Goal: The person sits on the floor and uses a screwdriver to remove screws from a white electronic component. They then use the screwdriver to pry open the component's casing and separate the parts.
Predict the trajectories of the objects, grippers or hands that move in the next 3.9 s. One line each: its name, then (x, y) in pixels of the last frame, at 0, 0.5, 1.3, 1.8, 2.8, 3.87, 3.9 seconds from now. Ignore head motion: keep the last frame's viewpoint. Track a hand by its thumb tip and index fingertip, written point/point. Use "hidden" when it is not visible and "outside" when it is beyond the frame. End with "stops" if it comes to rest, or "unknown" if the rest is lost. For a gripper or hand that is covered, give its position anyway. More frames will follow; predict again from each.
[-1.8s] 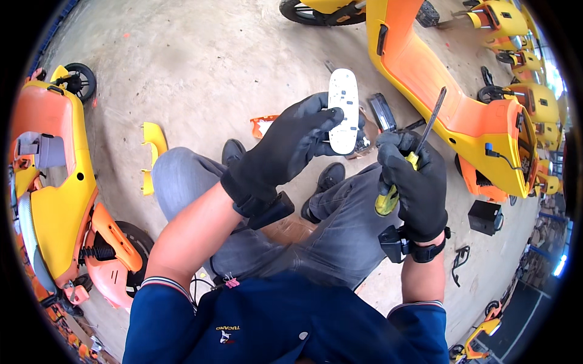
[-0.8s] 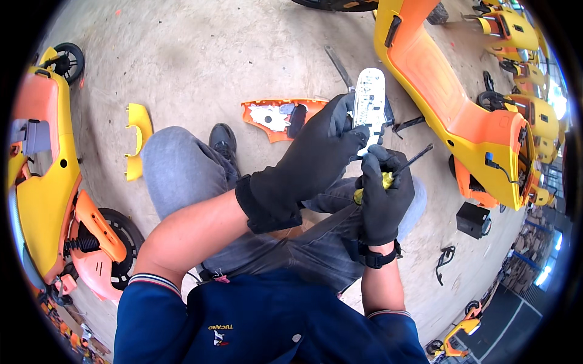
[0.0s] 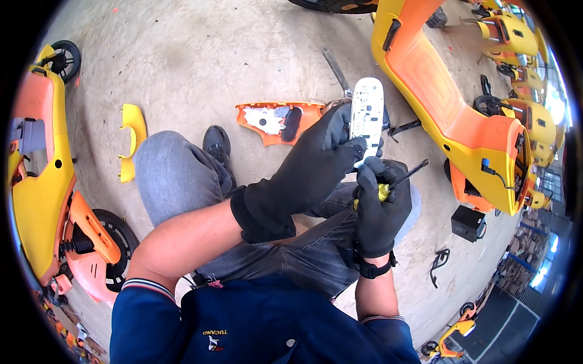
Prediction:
white oval circuit board: (366, 121) (371, 123) (367, 124) (360, 127) (355, 130) (338, 108) (338, 107)
yellow-handled screwdriver: (386, 189) (389, 187) (388, 182) (388, 183) (385, 182) (406, 172) (399, 174)
left hand: (362, 145)/(362, 108) (364, 152)/(366, 115) (362, 155)/(370, 129) (358, 160)/(369, 143) (355, 162)/(364, 143) (342, 139)/(345, 110) (342, 138)/(346, 108)
right hand: (361, 175)/(369, 166) (364, 174)/(377, 163) (372, 173)/(375, 160) (372, 172)/(373, 161) (368, 169)/(368, 165) (399, 188)/(395, 158) (393, 192)/(390, 161)

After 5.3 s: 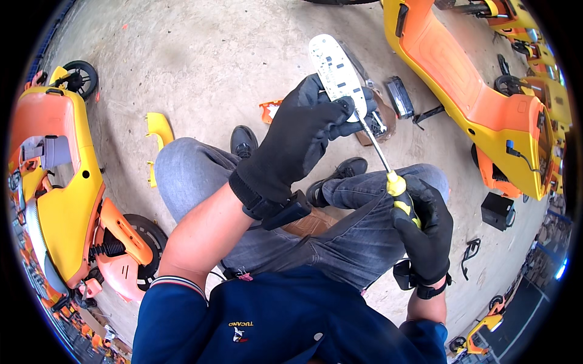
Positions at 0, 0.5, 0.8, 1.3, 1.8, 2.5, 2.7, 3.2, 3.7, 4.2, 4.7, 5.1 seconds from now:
white oval circuit board: (338, 77) (337, 76) (338, 78) (339, 78) (338, 75) (342, 66) (349, 67) (376, 89) (380, 91) (370, 84) (365, 86) (363, 79)
left hand: (340, 99)/(352, 87) (345, 104)/(351, 84) (343, 102)/(352, 86) (343, 105)/(350, 84) (342, 104)/(347, 77) (346, 112)/(346, 70) (347, 115)/(349, 76) (351, 122)/(358, 84) (351, 129)/(359, 88) (344, 122)/(351, 84) (342, 117)/(347, 86) (340, 114)/(344, 82)
right hand: (400, 218)/(406, 184) (400, 216)/(407, 181) (401, 215)/(406, 181) (401, 214)/(407, 182) (401, 216)/(409, 183) (401, 218)/(408, 184) (401, 218)/(408, 185) (403, 220)/(411, 186) (403, 217)/(412, 184) (403, 209)/(415, 187) (399, 209)/(412, 189) (397, 205)/(411, 193)

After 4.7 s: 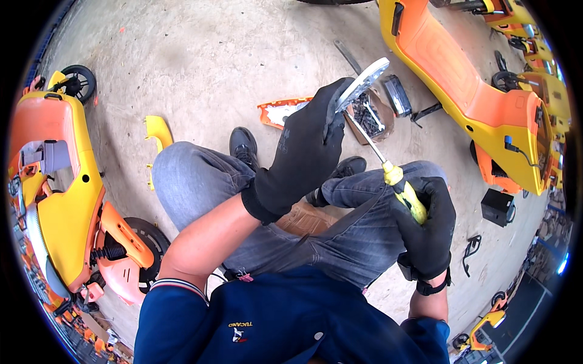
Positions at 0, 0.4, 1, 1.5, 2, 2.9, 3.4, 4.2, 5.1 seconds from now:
white oval circuit board: (362, 85) (359, 78) (357, 75) (355, 73) (353, 76) (361, 75) (372, 80) (358, 88) (394, 179)
yellow-handled screwdriver: (391, 171) (390, 169) (389, 168) (386, 167) (386, 170) (385, 172) (386, 172) (436, 156) (447, 159)
left hand: (339, 116)/(344, 86) (338, 113)/(341, 82) (338, 113)/(341, 80) (334, 110)/(339, 79) (334, 110)/(338, 82) (336, 115)/(344, 75) (340, 124)/(348, 78) (352, 124)/(359, 85) (394, 196)/(408, 167)
right hand: (398, 206)/(411, 186) (396, 203)/(410, 191) (393, 203)/(409, 181) (392, 200)/(405, 188) (390, 202)/(399, 184) (388, 205)/(394, 188) (386, 202)/(399, 180) (435, 174)/(428, 156) (422, 162)/(417, 153)

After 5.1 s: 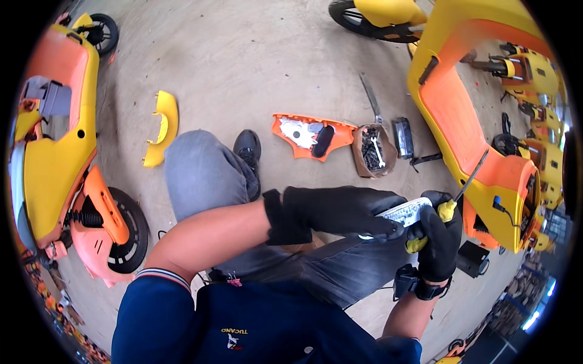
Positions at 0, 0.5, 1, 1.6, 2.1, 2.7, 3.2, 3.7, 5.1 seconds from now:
white oval circuit board: (399, 217) (343, 63) (315, 46) (305, 47) (316, 39) (324, 47) (323, 42) (309, 43) (308, 54)
yellow-handled screwdriver: (446, 208) (448, 167) (343, 156) (317, 146) (329, 155) (341, 156) (348, 157) (333, 146) (347, 172)
dark oval cover: (322, 141) (322, 141) (322, 141) (322, 141) (322, 141) (322, 141) (322, 141) (323, 138) (334, 150)
left hand: (399, 232)/(412, 209) (352, 36)/(365, 43) (315, 24)/(324, 29) (304, 17)/(316, 25) (287, 3)/(339, 33) (303, 12)/(343, 42) (332, 45)/(339, 49) (312, 36)/(339, 37) (303, 38)/(327, 42)
right hand: (426, 207)/(422, 198) (459, 170)/(447, 154) (337, 152)/(337, 152) (313, 147)/(317, 151) (330, 154)/(329, 162) (335, 162)/(334, 166) (333, 157)/(334, 159) (322, 147)/(327, 144) (337, 167)/(334, 171)

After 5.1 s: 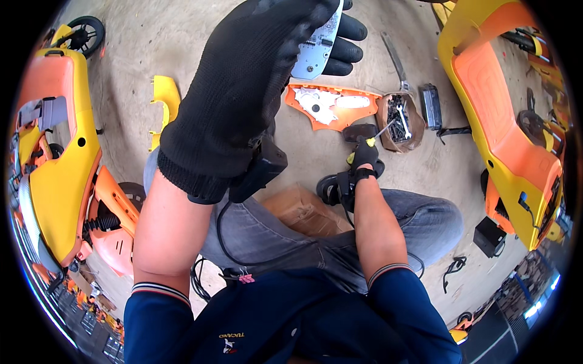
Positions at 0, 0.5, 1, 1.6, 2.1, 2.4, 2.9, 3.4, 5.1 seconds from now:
yellow-handled screwdriver: (371, 142) (346, 134) (347, 124) (343, 129) (341, 132) (365, 108) (367, 122) (408, 120) (359, 127)
left hand: (312, 3)/(351, 6) (315, 1)/(356, 8) outside outside/(356, 4) (317, 8)/(350, 11) (335, 2)/(351, 8) (321, 9)/(346, 15) (317, 2)/(362, 11) (289, 0)/(341, 8)
right hand: (359, 136)/(356, 140) (338, 137)/(342, 140) (349, 133)/(351, 124) (345, 133)/(347, 118) (346, 131)/(347, 129) (357, 112)/(363, 110) (363, 125)/(368, 122) (394, 118)/(395, 118) (355, 134)/(361, 127)

